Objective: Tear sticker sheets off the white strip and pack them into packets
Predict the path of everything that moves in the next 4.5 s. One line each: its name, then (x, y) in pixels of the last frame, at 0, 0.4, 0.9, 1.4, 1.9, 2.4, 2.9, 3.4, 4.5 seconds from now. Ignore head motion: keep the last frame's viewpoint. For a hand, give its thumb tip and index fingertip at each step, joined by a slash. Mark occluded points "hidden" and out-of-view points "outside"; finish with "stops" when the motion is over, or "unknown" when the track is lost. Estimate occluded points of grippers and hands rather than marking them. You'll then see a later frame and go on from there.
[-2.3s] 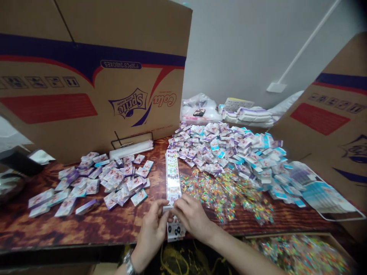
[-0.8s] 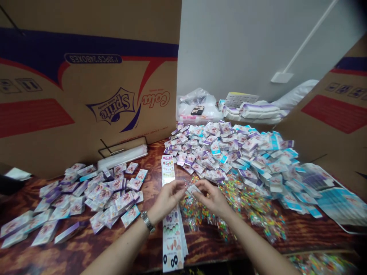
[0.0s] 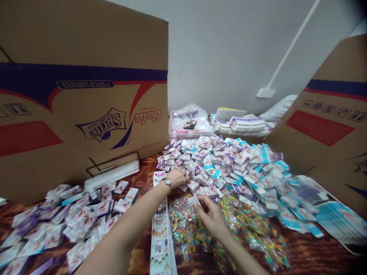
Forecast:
white nail sticker sheet: (196, 202) (196, 193) (159, 241) hidden hidden hidden hidden hidden hidden
small purple and white packet: (185, 182) (179, 191) (151, 249) (151, 261) (158, 249) (157, 242) (157, 248) (158, 244) hidden
small clear bag of colorful beads: (198, 211) (199, 203) (189, 213) (177, 224) (163, 236) (155, 245) hidden hidden hidden
left hand: (185, 180)/(188, 181) (180, 181)/(186, 180) (149, 226)/(158, 255) (149, 237)/(159, 260) (156, 265)/(154, 234) (148, 258)/(152, 230) (151, 264)/(155, 239) (147, 261)/(152, 238) (97, 225)/(87, 205)
right hand: (194, 204)/(192, 204) (199, 199)/(197, 191) (174, 242)/(160, 249) (164, 267)/(147, 271) (163, 237)/(164, 232) (160, 252)/(152, 251) (159, 250)/(152, 241) (154, 248)/(152, 241) (160, 215)/(157, 198)

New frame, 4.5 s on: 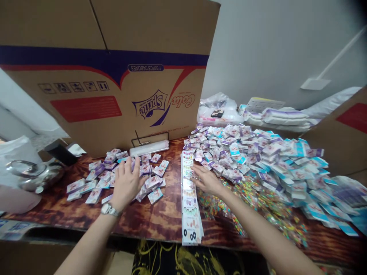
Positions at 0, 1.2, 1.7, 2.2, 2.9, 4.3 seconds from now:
white nail sticker sheet: (189, 193) (188, 203) (186, 201) (192, 202) (203, 177) (203, 176)
left hand: (149, 175)/(142, 160) (193, 210)/(198, 208) (184, 194)/(191, 196) (187, 207)/(189, 203) (198, 204)/(200, 203) (183, 177)/(193, 196)
right hand: (192, 180)/(189, 168) (197, 188)/(191, 183) (192, 212)/(183, 208) (190, 207)/(189, 207) (202, 180)/(203, 178) (210, 183)/(206, 183)

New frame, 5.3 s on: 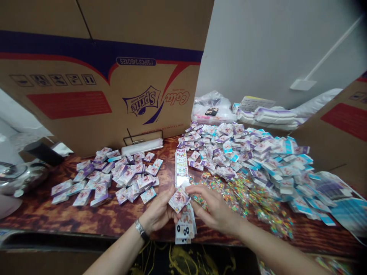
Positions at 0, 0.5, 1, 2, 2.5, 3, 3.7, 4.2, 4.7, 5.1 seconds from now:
small purple and white packet: (179, 200) (180, 200) (181, 200) (182, 194) (182, 194) (173, 196) (167, 195) (168, 198) (175, 194) (178, 197)
left hand: (176, 187)/(183, 197) (177, 190)/(182, 196) (179, 190)/(182, 199) (181, 201)/(181, 183) (179, 204)/(184, 188) (172, 204)/(173, 186) (168, 202)/(161, 183) (168, 204)/(162, 185) (172, 201)/(170, 183) (175, 205)/(172, 186)
right hand: (195, 203)/(187, 193) (192, 195)/(190, 192) (194, 191)/(191, 189) (187, 196)/(183, 196) (187, 194)/(182, 183) (177, 195)/(172, 195) (175, 193)/(168, 194) (176, 195)/(169, 197) (180, 194)/(176, 192) (183, 198)/(176, 193)

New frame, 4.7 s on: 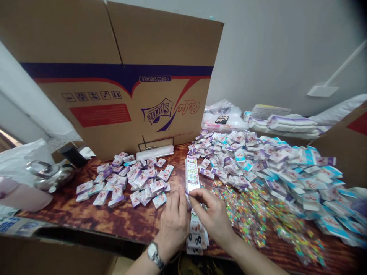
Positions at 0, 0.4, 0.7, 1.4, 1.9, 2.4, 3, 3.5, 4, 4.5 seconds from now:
white nail sticker sheet: (193, 184) (193, 184) (193, 184) (193, 184) (193, 184) (193, 184) (193, 184) (194, 199) (194, 199) (192, 195)
left hand: (185, 207)/(183, 188) (187, 210)/(185, 190) (184, 207)/(187, 192) (186, 205)/(183, 187) (188, 207)/(186, 189) (188, 207)/(185, 188) (165, 187)/(162, 170) (203, 234)/(202, 215) (203, 235)/(203, 216) (181, 194)/(199, 200)
right hand: (193, 199)/(190, 197) (196, 203)/(190, 198) (194, 201)/(189, 197) (195, 201)/(189, 194) (196, 203)/(193, 196) (195, 207)/(192, 190) (203, 191)/(200, 175) (194, 199)/(191, 181) (193, 192)/(190, 181) (205, 209)/(194, 204)

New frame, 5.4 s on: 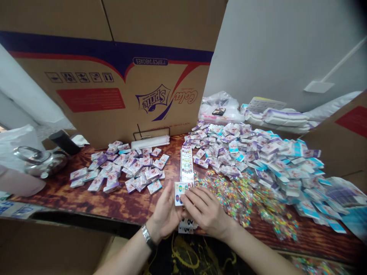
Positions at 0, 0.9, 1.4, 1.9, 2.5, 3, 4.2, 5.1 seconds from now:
white nail sticker sheet: (183, 193) (191, 191) (197, 161) (204, 160) (209, 154) hidden (195, 176) (188, 190)
small purple and white packet: hidden hidden hidden (201, 165) (204, 214) stops
small purple and white packet: hidden hidden hidden hidden (193, 163) (186, 187) (187, 181) (181, 196)
left hand: (177, 182)/(192, 188) (187, 196)/(188, 196) (188, 193)/(191, 192) (198, 183)/(198, 182) (197, 170)/(197, 163) (193, 188)/(191, 183) (189, 184)/(193, 179) (189, 203)/(187, 183)
right hand: (191, 209)/(180, 200) (191, 195)/(190, 200) (197, 163)/(198, 163) (204, 161)/(203, 162) (206, 160)/(203, 161) unknown

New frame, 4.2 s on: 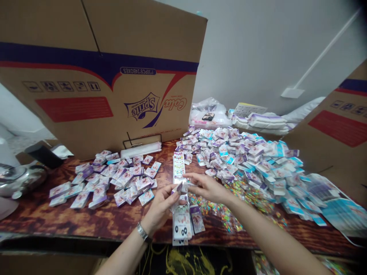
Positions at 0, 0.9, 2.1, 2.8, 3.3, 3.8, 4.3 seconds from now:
white nail sticker sheet: (185, 184) (180, 198) hidden hidden hidden hidden hidden
small purple and white packet: (178, 189) (173, 205) (177, 199) (177, 198) (175, 202) stops
small clear bag of colorful beads: (192, 189) hidden (181, 195) hidden hidden hidden hidden
left hand: (180, 193)/(184, 187) (181, 212)/(179, 191) (173, 205)/(177, 190) (176, 208)/(178, 195) (176, 207)/(174, 191) (176, 206)/(174, 188) (174, 206)/(172, 186)
right hand: (188, 189)/(183, 182) (189, 201)/(186, 203) (182, 199)/(180, 196) (183, 199)/(179, 188) (180, 198)/(177, 195) (181, 200)/(173, 197) (183, 209)/(178, 196)

